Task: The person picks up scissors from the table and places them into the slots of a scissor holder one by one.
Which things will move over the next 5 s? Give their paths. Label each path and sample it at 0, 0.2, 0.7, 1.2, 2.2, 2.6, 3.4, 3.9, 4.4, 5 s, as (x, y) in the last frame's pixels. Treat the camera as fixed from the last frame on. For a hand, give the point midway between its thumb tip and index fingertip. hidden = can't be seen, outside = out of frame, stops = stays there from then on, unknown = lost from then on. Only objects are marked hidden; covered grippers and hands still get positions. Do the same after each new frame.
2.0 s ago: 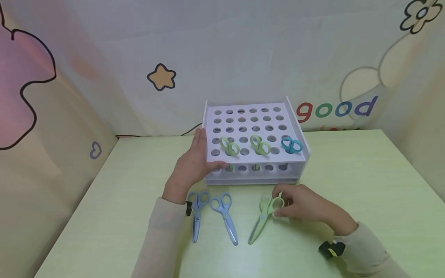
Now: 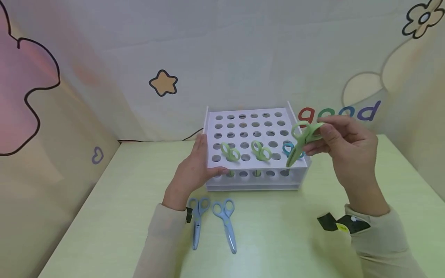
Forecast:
light green scissors: (302, 141) (314, 119) (303, 123) (297, 127) (289, 140) stops
right hand: (315, 126) (332, 111) (315, 113) (304, 119) (293, 133) (295, 133) (288, 135) (243, 183) (233, 195) (230, 204)

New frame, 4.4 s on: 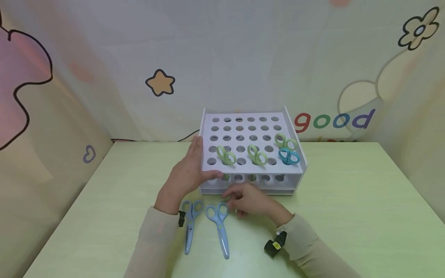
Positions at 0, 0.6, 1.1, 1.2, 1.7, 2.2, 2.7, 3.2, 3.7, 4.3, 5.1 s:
light blue scissors: (220, 226) (220, 225) (222, 226) (224, 225) (230, 217) (244, 206) (261, 165) (283, 132) (273, 129) (263, 134) (257, 142)
right hand: (227, 199) (224, 207) (231, 212) (234, 211) (239, 199) (244, 187) (269, 151) (297, 120) (284, 119) (269, 124) (262, 135)

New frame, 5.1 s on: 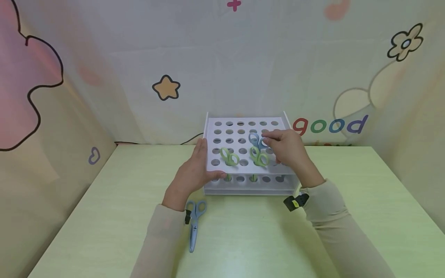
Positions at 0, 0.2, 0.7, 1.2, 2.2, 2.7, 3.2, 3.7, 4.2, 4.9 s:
left hand: (218, 155) (218, 155) (218, 155) (218, 155) (218, 154) (218, 155) (218, 155) (211, 160) (189, 171) (196, 199)
right hand: (263, 138) (262, 140) (262, 143) (266, 135) (293, 140) (284, 154) stops

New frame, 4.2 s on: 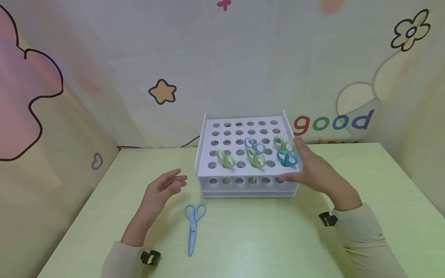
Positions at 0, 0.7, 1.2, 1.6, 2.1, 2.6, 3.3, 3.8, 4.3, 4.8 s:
light blue scissors: (193, 225) (193, 225) (199, 226) (203, 224) (201, 215) (207, 210) (208, 195) (210, 190) stops
left hand: (187, 175) (196, 202) (198, 209) (197, 213) (196, 202) (201, 196) (205, 182) (205, 178) (210, 179) (211, 175)

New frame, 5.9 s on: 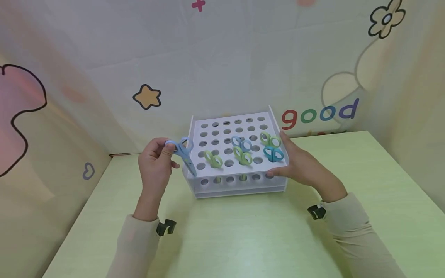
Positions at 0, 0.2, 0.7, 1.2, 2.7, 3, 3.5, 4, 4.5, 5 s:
light blue scissors: (184, 155) (184, 151) (185, 142) (192, 138) (204, 137) (206, 138) (211, 144) (213, 147) stops
left hand: (180, 143) (180, 140) (182, 133) (187, 128) (202, 128) (203, 130) (211, 137) (214, 144) (215, 143) (215, 140)

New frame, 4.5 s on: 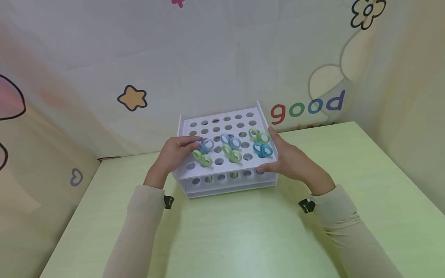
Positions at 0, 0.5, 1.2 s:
left hand: (205, 142) (204, 139) (191, 153)

